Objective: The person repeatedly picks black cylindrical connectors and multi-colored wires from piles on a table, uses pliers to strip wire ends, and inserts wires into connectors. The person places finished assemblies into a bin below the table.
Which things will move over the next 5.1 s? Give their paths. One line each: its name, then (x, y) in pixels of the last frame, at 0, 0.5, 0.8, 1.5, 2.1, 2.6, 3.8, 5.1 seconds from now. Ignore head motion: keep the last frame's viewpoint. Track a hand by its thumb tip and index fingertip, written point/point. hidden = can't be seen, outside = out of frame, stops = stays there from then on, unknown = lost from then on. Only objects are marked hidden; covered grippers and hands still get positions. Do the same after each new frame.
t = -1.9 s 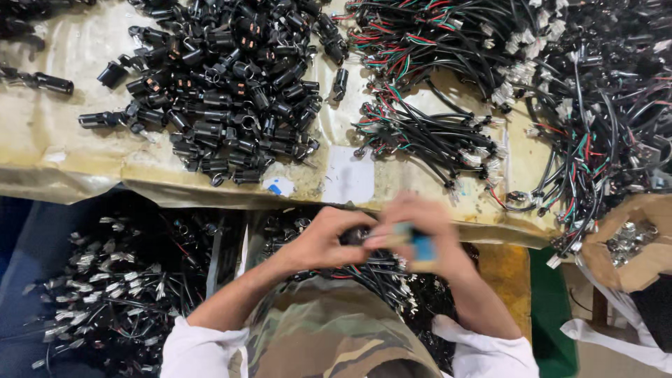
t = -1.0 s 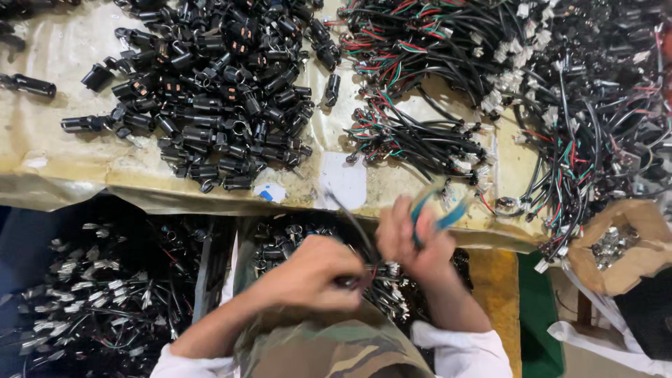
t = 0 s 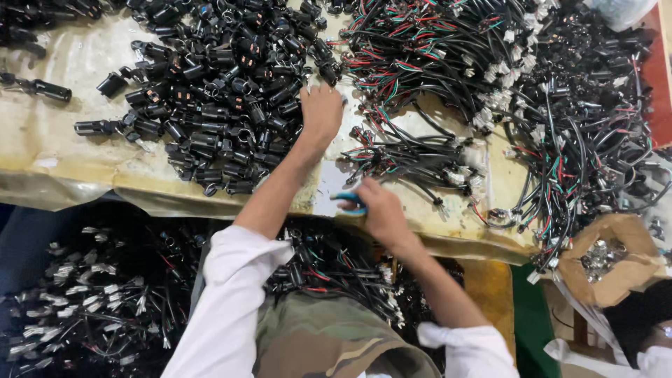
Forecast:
blue and yellow handled pliers: (352, 204) (355, 208) (421, 234) (435, 269) (433, 261) (352, 199) (451, 178) (375, 245)
black cylindrical connector: (338, 101) (323, 195) (336, 228) (356, 287) (355, 281) hidden hidden hidden
black cylindrical connector: hidden hidden hidden hidden hidden hidden (334, 199) (344, 263)
black cable with colored wires: (362, 171) (362, 176) (408, 181) (365, 225) (368, 222) hidden hidden hidden
black cable with colored wires: hidden hidden hidden hidden hidden hidden (421, 169) (326, 204)
left hand: (342, 107)/(336, 97) (348, 205)/(328, 182) (353, 252)/(355, 234) (366, 297)/(357, 284) (372, 301)/(363, 287) (315, 296)/(318, 278) (341, 209)/(343, 188) (356, 279)/(359, 266)
right hand: (350, 208)/(357, 196) (345, 213)/(356, 200) (372, 232)/(380, 221) (445, 266)/(414, 278) (425, 264)/(402, 279) (360, 193)/(351, 184) (405, 174)/(410, 172) (355, 262)/(357, 249)

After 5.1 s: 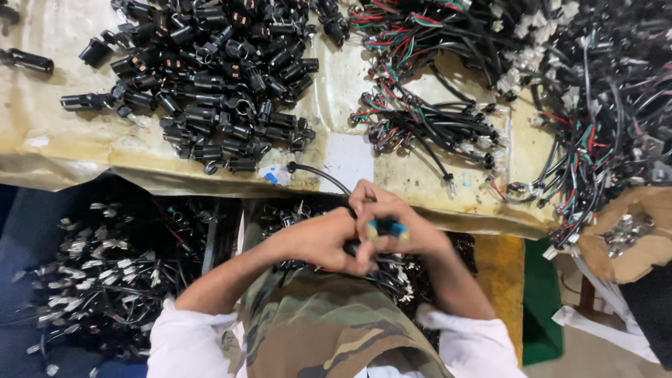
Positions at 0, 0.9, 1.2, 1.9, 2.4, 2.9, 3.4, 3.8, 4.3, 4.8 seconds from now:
blue and yellow handled pliers: (386, 229) (472, 126) (440, 147) (363, 179) (397, 254) (465, 262) (464, 130) (531, 71) (369, 172) (376, 170)
black cylindrical connector: (352, 246) (297, 307) hidden hidden hidden hidden hidden hidden hidden hidden
black cylindrical connector: hidden hidden hidden (323, 134) (353, 252) (367, 274) (314, 270) hidden hidden hidden
black cylindrical connector: hidden hidden hidden hidden hidden hidden hidden hidden (305, 162) (318, 207)
black cable with colored wires: (334, 182) (360, 294) (363, 267) hidden hidden hidden hidden hidden hidden hidden
black cable with colored wires: hidden hidden (408, 126) (412, 157) (389, 188) (389, 207) (376, 281) hidden hidden hidden
left hand: (364, 264)/(368, 249) (324, 313)/(336, 301) (320, 267)/(335, 240) (336, 145)/(317, 123) (367, 271)/(376, 249) (377, 279)/(366, 268) (327, 294)/(340, 281) (301, 187)/(304, 166) (309, 175)/(303, 150) (350, 218)/(332, 194)
right hand: (364, 247)/(367, 233) (435, 122)/(440, 136) (404, 140)/(420, 137) (363, 193)/(368, 175) (384, 259)/(388, 245) (472, 287)/(427, 267) (432, 124)/(441, 138) (514, 64)/(510, 61) (374, 186)/(374, 166) (377, 179)/(375, 162)

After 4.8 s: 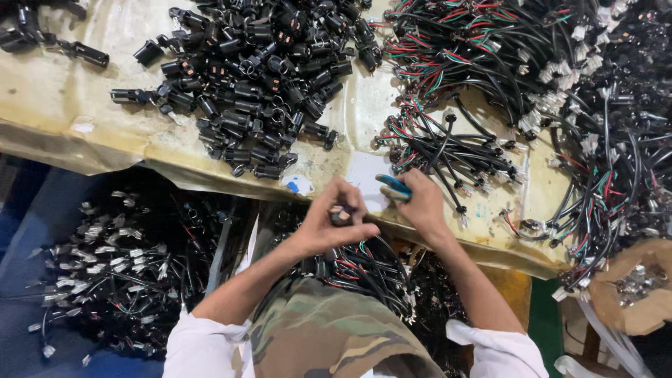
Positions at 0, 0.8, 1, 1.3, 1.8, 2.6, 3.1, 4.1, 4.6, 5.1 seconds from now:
blue and yellow handled pliers: (396, 188) (397, 254) (391, 230) (446, 249) (446, 197) (375, 194) (375, 205) (456, 259) (381, 155) (375, 183)
black cylindrical connector: (341, 215) (366, 258) (357, 237) (376, 289) (366, 275) hidden hidden hidden hidden hidden
black cylindrical connector: (316, 131) (316, 131) (316, 131) (316, 131) (316, 131) (322, 136) (353, 195) (375, 278) (335, 239) hidden
black cable with colored wires: (438, 155) (356, 203) (345, 202) (368, 222) (371, 226) hidden hidden hidden hidden hidden
black cable with colored wires: hidden hidden hidden hidden hidden (408, 144) (410, 151) (377, 210) (374, 265) hidden
left hand: (371, 229)/(355, 205) (377, 280)/(378, 265) (375, 255)/(369, 241) (387, 299)/(379, 284) (372, 295)/(365, 283) (326, 141)/(323, 125) (351, 193)/(367, 178) (392, 293)/(376, 278) (328, 260)/(343, 237) (310, 177)/(297, 155)
right hand: (395, 197)/(396, 181) (385, 265)/(387, 249) (369, 235)/(379, 229) (486, 254)/(436, 270) (426, 199)/(417, 214) (367, 201)/(376, 192) (380, 209)/(378, 189) (468, 278)/(429, 277) (375, 157)/(381, 150) (376, 195)/(382, 176)

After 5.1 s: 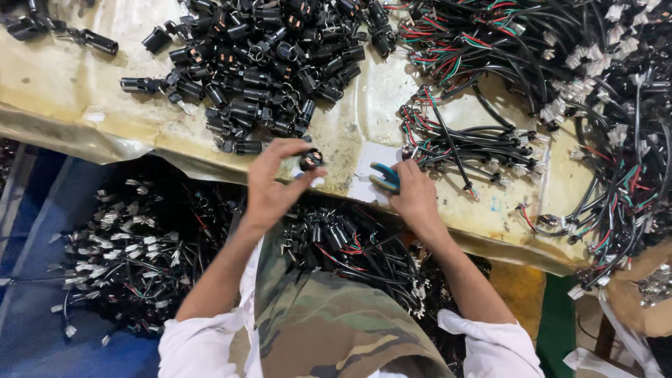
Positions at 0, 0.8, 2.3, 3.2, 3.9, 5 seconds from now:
blue and yellow handled pliers: (386, 178) (413, 232) (389, 184) (424, 247) (485, 264) (404, 130)
black cylindrical connector: (311, 161) (373, 233) hidden hidden hidden hidden
black cylindrical connector: hidden (258, 154) (277, 150) (386, 245) (394, 280) hidden
black cable with colored wires: (413, 152) (388, 180) hidden hidden hidden hidden
black cable with colored wires: hidden hidden (429, 121) (416, 190) (402, 214) (390, 273)
left hand: (320, 173)/(308, 149) (385, 257)/(382, 242) (282, 161)/(277, 137) (391, 264)/(392, 249) (404, 296)/(393, 276) (338, 289)/(366, 268)
right hand: (387, 190)/(394, 172) (386, 225)/(395, 223) (382, 189)/(394, 174) (413, 247)/(422, 233) (509, 281)/(454, 283) (417, 139)/(425, 127)

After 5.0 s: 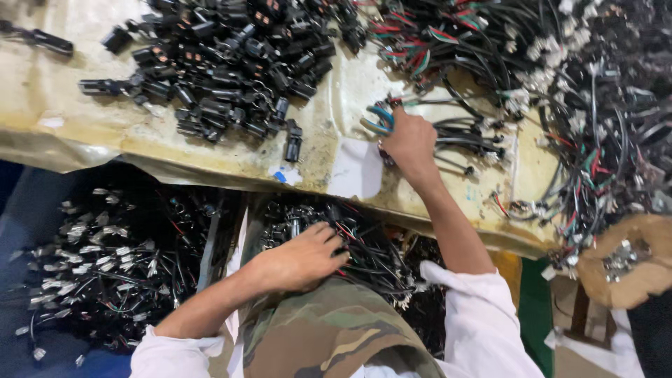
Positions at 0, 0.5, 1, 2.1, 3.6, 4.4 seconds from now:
blue and yellow handled pliers: (379, 122) (369, 178) (361, 187) (405, 228) (452, 249) (348, 182)
black cylindrical connector: (292, 147) (304, 149) (340, 184) (366, 236) (376, 263) hidden
black cable with colored wires: hidden (404, 124) (391, 139) (373, 179) (380, 201) hidden
left hand: (322, 283)/(349, 260) (312, 156)/(304, 137) (340, 192)/(358, 174) (376, 257)/(380, 240) (387, 283)/(378, 265) (298, 121)/(284, 105)
right hand: (392, 130)/(399, 117) (363, 184)/(366, 174) (359, 191)/(365, 179) (369, 238)/(377, 222) (449, 261)/(425, 261) (335, 190)/(351, 179)

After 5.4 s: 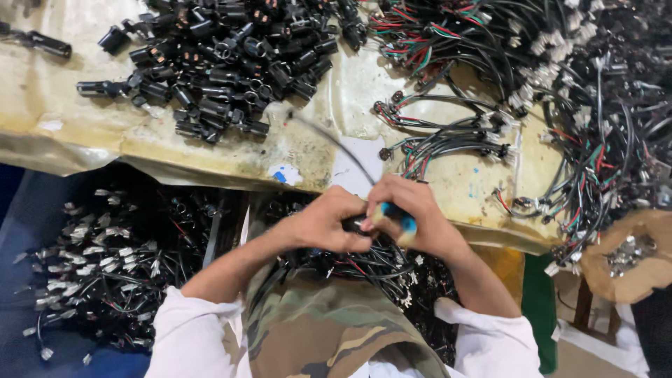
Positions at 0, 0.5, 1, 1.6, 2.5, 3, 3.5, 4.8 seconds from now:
blue and yellow handled pliers: (395, 219) (422, 207) (622, 331) (476, 244) (358, 174) (362, 167) (394, 231) (395, 166)
black cylindrical connector: (355, 224) (375, 212) (360, 198) (185, 79) (177, 59) stops
black cylindrical connector: hidden hidden hidden hidden (245, 151) (311, 160) (353, 231) (309, 209)
black cable with colored wires: (344, 150) (363, 168) (500, 248) hidden hidden hidden hidden hidden
black cable with colored wires: hidden hidden hidden hidden (398, 136) (410, 139) (396, 183) (356, 231)
left hand: (367, 237)/(374, 220) (380, 229)/(383, 217) (369, 213)/(369, 203) (201, 75)/(177, 78) (267, 129)/(250, 133) (334, 172)/(326, 153) (362, 246)/(370, 225) (306, 210)/(313, 181)
right hand: (382, 220)/(389, 208) (391, 220)/(393, 203) (568, 310)/(568, 304) (454, 226)/(466, 220) (351, 177)/(355, 163) (362, 177)/(364, 162) (387, 232)/(387, 219) (384, 164)/(386, 154)

